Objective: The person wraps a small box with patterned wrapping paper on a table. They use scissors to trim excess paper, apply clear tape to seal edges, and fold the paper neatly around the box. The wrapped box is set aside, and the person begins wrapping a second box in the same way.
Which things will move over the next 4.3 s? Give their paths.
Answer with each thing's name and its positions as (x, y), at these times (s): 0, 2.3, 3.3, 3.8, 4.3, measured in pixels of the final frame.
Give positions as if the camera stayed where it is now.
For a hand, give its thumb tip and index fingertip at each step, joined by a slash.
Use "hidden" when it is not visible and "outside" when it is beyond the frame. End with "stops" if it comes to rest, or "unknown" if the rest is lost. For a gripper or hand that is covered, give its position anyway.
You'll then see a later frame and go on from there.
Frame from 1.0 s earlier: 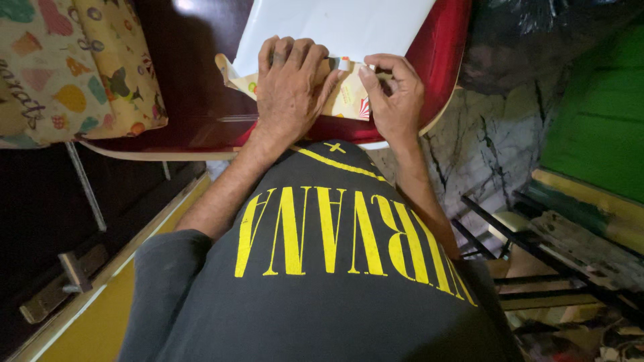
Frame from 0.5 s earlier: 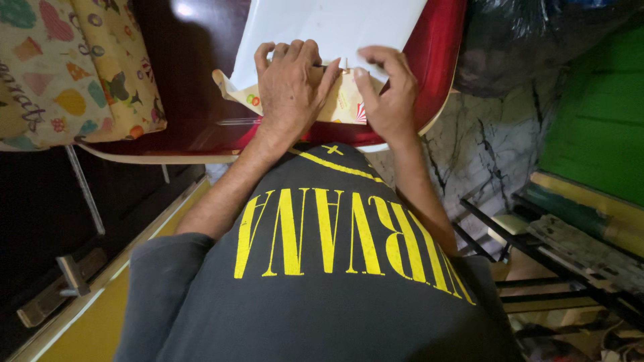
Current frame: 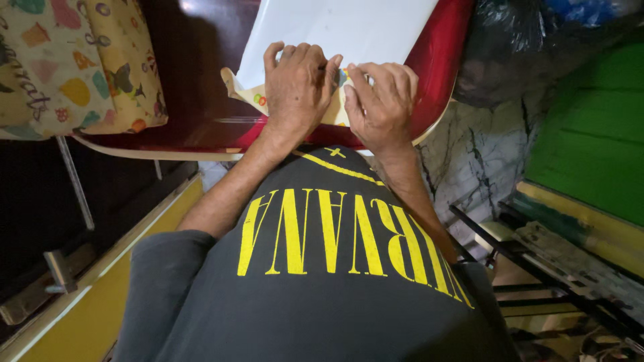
circus-patterned wrapping paper sheet: (337, 42) (330, 57) (313, 53) (311, 43) (308, 46)
small blue and white Hannochs box: (339, 76) hidden (297, 80) (299, 81) (292, 73)
left hand: (338, 60)/(322, 69) (322, 54)/(320, 34) (334, 125)/(338, 90) (331, 136)/(339, 91) (320, 115)/(337, 83)
right hand: (347, 87)/(350, 67) (344, 84)/(335, 73) (378, 21)/(369, 13) unknown

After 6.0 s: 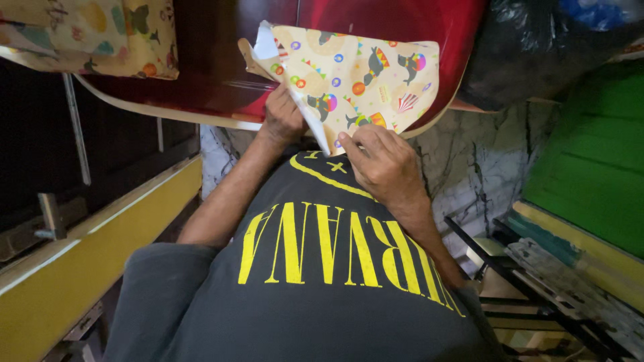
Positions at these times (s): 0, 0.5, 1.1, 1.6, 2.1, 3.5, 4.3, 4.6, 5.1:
circus-patterned wrapping paper sheet: (350, 78) (349, 79) (347, 79) (346, 85) (350, 87) outside outside (336, 3) outside
left hand: (319, 100)/(315, 87) (314, 91)/(293, 99) (316, 94)/(317, 100) (314, 95)/(315, 97) (317, 97)/(316, 100) outside outside outside outside
right hand: (352, 154)/(340, 135) (348, 152)/(340, 137) (347, 153)/(343, 135) (405, 95)/(435, 66) (458, 63)/(438, 27) outside (414, 7)/(420, 5) (417, 11)/(428, 12) outside

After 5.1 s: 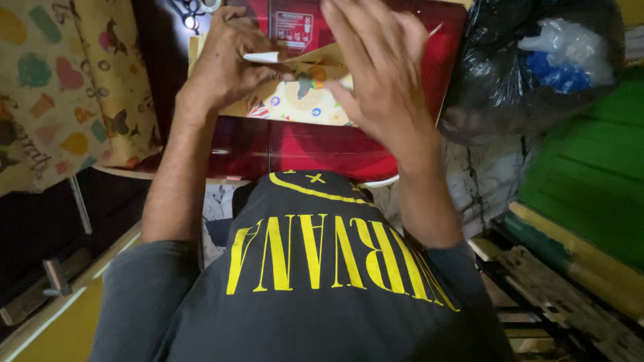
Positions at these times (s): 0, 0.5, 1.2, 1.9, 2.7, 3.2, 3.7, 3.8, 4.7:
circus-patterned wrapping paper sheet: (302, 90) (308, 88) (309, 82) (322, 86) (314, 83) (312, 81) (310, 81) (309, 81) (322, 70)
left hand: (282, 79)/(281, 68) (285, 71)/(276, 62) (279, 69)/(268, 65) (281, 78)/(272, 74) (282, 76)/(275, 72) (271, 96)/(267, 82) (252, 74)/(254, 36) (252, 71)/(260, 37) (248, 79)/(224, 26)
right hand: (339, 84)/(343, 16) (349, 115)/(338, 94) (433, 78)/(433, 72) (396, 80)/(398, 64) (336, 136)/(336, 68) (329, 117)/(325, 84) (331, 121)/(320, 83) (331, 121)/(320, 84) (342, 104)/(338, 93)

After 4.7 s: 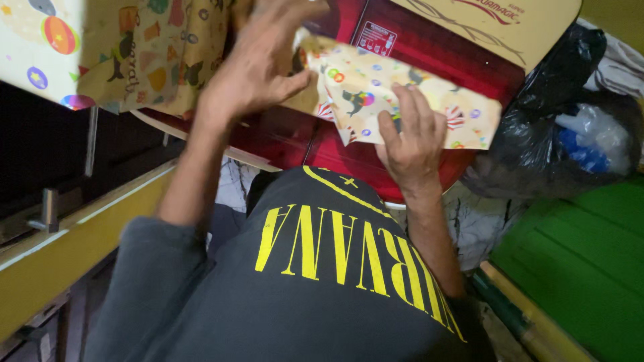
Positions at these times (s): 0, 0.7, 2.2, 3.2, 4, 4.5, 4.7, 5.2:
circus-patterned wrapping paper sheet: (380, 88) (393, 96) (383, 102) (379, 96) (400, 96) (391, 104) (386, 102) (386, 103)
small blue and white Hannochs box: hidden hidden hidden (370, 91) (354, 100) (350, 102) (350, 99) (353, 97)
left hand: (308, 73)/(309, 18) (343, 119)/(335, 67) (343, 122)/(359, 105) (357, 118)/(375, 84) (355, 140)/(357, 136) (338, 163)/(338, 129) (343, 131)/(339, 68) (341, 108)/(346, 95)
right hand: (384, 125)/(386, 114) (398, 126)/(402, 130) (383, 140)/(394, 129) (441, 95)/(447, 91) (387, 139)/(387, 127) (386, 134)/(387, 124) (386, 131)/(388, 122) (384, 125)/(385, 118)

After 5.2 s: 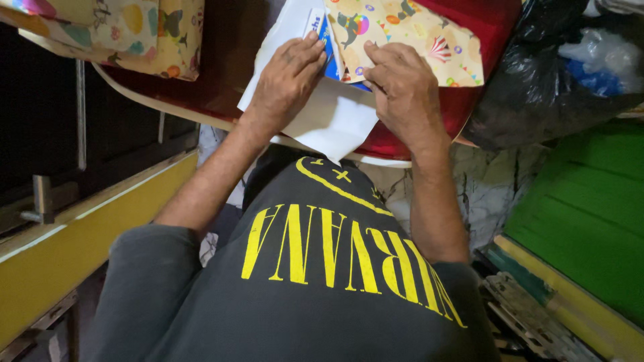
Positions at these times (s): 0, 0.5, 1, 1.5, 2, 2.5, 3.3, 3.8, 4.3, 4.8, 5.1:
circus-patterned wrapping paper sheet: (367, 55) (368, 74) (374, 74) (371, 67) (372, 67) (365, 63) (366, 72) stops
small blue and white Hannochs box: (330, 52) hidden hidden hidden (326, 64) (326, 67) hidden hidden hidden hidden hidden
left hand: (321, 70)/(324, 54) (321, 68)/(321, 60) (326, 70)/(326, 59) (321, 82)/(325, 60) (315, 64)/(299, 44) (322, 88)/(327, 45) (336, 69)/(363, 14) (322, 74)/(364, 17) (346, 87)/(364, 14) (337, 75)/(355, 25) (337, 57)/(356, 26)
right hand: (368, 82)/(369, 73) (370, 133)/(364, 124) (371, 134)/(369, 126) (369, 98)/(380, 78) (363, 94)/(378, 65) (363, 97)/(376, 66) (364, 103)/(375, 69) (343, 124)/(342, 109) (344, 111)/(350, 99) (369, 96)/(396, 66) (377, 95)/(398, 54)

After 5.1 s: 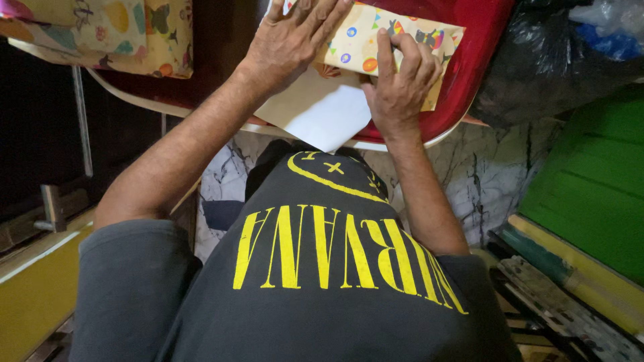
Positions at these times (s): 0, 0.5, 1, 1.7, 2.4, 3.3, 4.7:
circus-patterned wrapping paper sheet: (357, 55) (355, 54) (353, 54) (340, 51) (342, 48) (338, 47) (348, 54)
left hand: (322, 42)/(338, 6) (325, 67)/(336, 3) (319, 63)/(332, 7) (322, 109)/(320, 98) (324, 107)/(328, 77) (308, 42)/(279, 42) (328, 65)/outside
right hand: (367, 78)/(383, 31) (374, 76)/(381, 35) (359, 79)/(379, 7) (358, 77)/(380, 7) (355, 73)/(385, 3) (351, 80)/(371, 3) (362, 79)/(370, 4)

